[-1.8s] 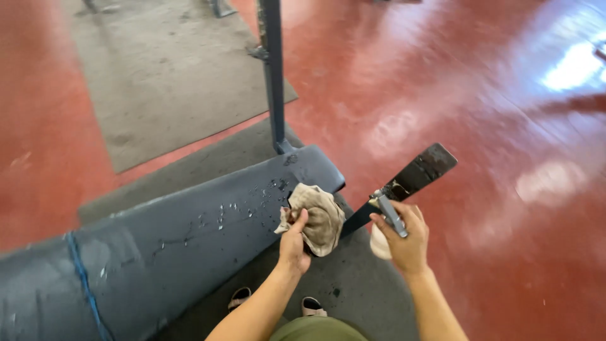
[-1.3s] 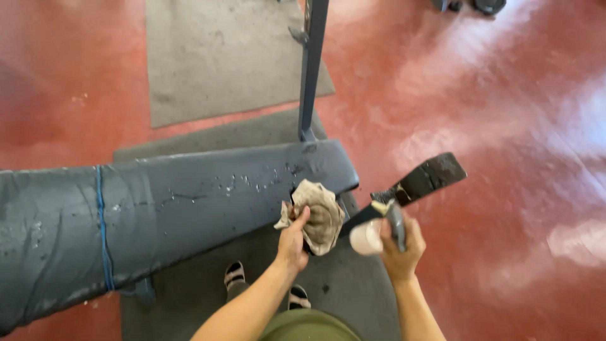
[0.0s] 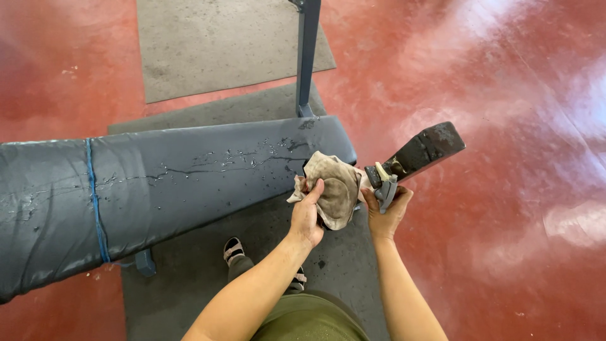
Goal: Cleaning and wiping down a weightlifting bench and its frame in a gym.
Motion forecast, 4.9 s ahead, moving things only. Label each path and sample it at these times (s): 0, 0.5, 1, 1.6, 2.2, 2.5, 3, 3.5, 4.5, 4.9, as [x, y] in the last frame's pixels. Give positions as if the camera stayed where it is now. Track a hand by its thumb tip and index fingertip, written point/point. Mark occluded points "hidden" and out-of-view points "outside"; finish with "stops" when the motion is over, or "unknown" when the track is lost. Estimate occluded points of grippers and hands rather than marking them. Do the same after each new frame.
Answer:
white spray bottle with grey trigger: [375, 184] [374, 181] [380, 171] stops
brown and beige rag: [334, 189] [334, 190] [329, 188] [255, 209] [143, 221] [82, 164] [62, 177] outside [73, 159] [51, 120]
beige, red and black rag bundle: [299, 189] [298, 190] [293, 190] [212, 221] [13, 279] outside outside outside outside outside
left hand: [320, 176]/[318, 177] [320, 177]/[317, 178] [312, 177]/[310, 176] [225, 204]/[226, 203] [13, 275]/[25, 270] [37, 271]/[38, 250] [2, 218]/[3, 216] outside [17, 117]/outside [22, 222]/[9, 200]
right hand: [362, 189]/[392, 189] [357, 192]/[390, 186] [367, 217]/[383, 218] [265, 214]/[269, 206] [138, 211]/[153, 209] [70, 196]/[89, 187] [62, 213]/[45, 196] outside [53, 183]/[46, 163] [32, 131]/[28, 113]

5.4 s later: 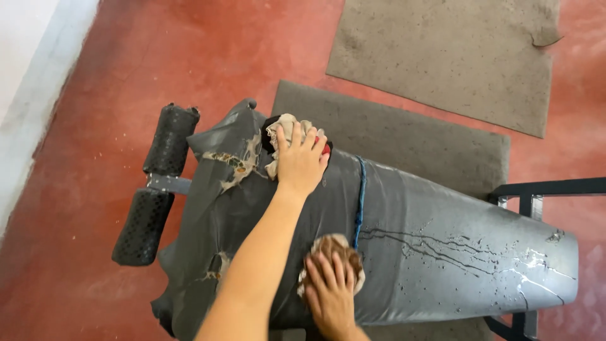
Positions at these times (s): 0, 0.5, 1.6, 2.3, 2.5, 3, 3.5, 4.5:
brown and beige rag: [332, 263] [324, 170] [266, 274] [391, 283] [396, 269] [441, 226] [460, 288] [520, 275]
beige, red and black rag bundle: [294, 145] [264, 261] [189, 188] [330, 185] [333, 302] [385, 182] [418, 213] [490, 238]
left hand: [326, 158]/[322, 138] [295, 271]/[294, 249] [207, 200]/[195, 182] [357, 198]/[361, 185] [357, 316]/[368, 297] [413, 193]/[410, 176] [433, 230]/[442, 203] [505, 255]/[513, 233]
right hand: [308, 286]/[311, 259] [300, 176]/[307, 151] [251, 302]/[240, 276] [379, 293]/[382, 269] [375, 270]/[382, 250] [419, 230]/[422, 210] [433, 296]/[439, 275] [507, 258]/[524, 251]

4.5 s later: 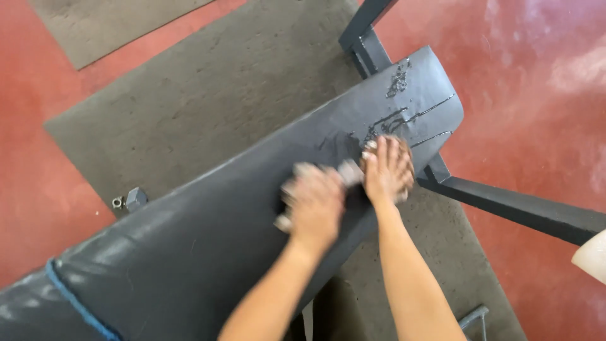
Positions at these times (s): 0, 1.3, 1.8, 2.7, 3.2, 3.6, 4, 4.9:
brown and beige rag: [389, 165] [419, 70] [397, 120] [447, 90] [386, 175] [423, 99] [445, 87] [284, 146]
beige, red and black rag bundle: [314, 192] [323, 109] [329, 110] [353, 123] [354, 125] [352, 126] [358, 120] [165, 216]
left hand: [340, 196]/[332, 169] [349, 119]/[352, 95] [352, 118]/[356, 95] [375, 142]/[386, 128] [371, 143]/[380, 129] [372, 142]/[381, 129] [375, 138]/[387, 122] [199, 206]/[179, 189]
right hand: [369, 159]/[379, 140] [404, 65]/[412, 55] [378, 125]/[396, 102] [424, 93]/[438, 76] [361, 188]/[374, 166] [399, 105]/[427, 92] [412, 88]/[438, 72] [273, 160]/[268, 142]

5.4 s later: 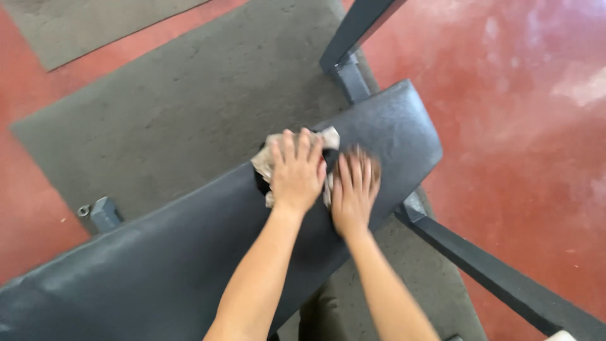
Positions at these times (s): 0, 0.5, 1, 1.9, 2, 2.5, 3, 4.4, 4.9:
brown and beige rag: [353, 177] [301, 251] [318, 227] [148, 256] [130, 247] outside outside outside outside
beige, red and black rag bundle: [294, 161] [243, 304] [260, 248] outside outside outside outside outside outside
left hand: [324, 165]/[319, 141] [275, 318]/[274, 292] [286, 253]/[283, 229] outside outside [42, 339]/outside outside outside outside
right hand: [338, 175]/[341, 153] [287, 267]/[280, 245] [297, 238]/[295, 218] [143, 283]/[113, 268] [127, 273]/[101, 247] outside outside outside outside

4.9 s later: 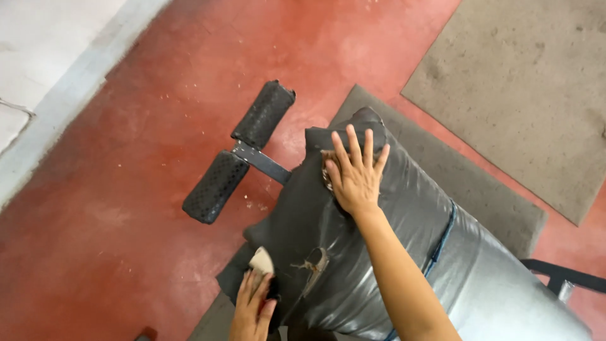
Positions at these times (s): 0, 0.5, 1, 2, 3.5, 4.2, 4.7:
brown and beige rag: [341, 168] [361, 229] [404, 168] [406, 165] [407, 163] [403, 168] [334, 230]
beige, red and black rag bundle: [260, 272] [316, 142] [375, 136] [376, 115] [374, 114] [348, 161] [286, 246]
left hand: [275, 295]/[272, 271] [331, 157]/[326, 137] [384, 149]/[394, 131] [379, 123]/[380, 116] [382, 122]/[379, 116] [360, 176]/[363, 153] [297, 269]/[301, 245]
right hand: [329, 166]/[338, 137] [362, 244]/[367, 214] [377, 168]/[400, 155] [382, 163]/[403, 148] [384, 165]/[403, 149] [387, 174]/[400, 157] [318, 248]/[324, 223]

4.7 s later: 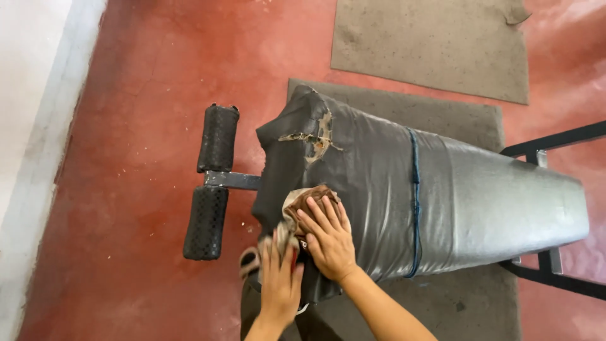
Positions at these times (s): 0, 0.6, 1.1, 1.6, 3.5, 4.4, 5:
brown and beige rag: [313, 209] [321, 218] [320, 210] [398, 204] [295, 213] [216, 150] [212, 136]
beige, red and black rag bundle: [279, 248] [287, 283] [278, 184] [335, 264] [257, 306] [163, 132] [210, 99]
left hand: [300, 263]/[292, 239] [307, 297]/[303, 269] [292, 202]/[287, 183] [359, 291]/[371, 265] [253, 286]/[265, 297] [174, 146]/[171, 135] [212, 103]/[213, 105]
right hand: [308, 234]/[301, 208] [314, 239]/[307, 212] [306, 232]/[302, 205] [387, 217]/[394, 195] [289, 229]/[290, 204] [220, 143]/[218, 151] [204, 145]/[223, 128]

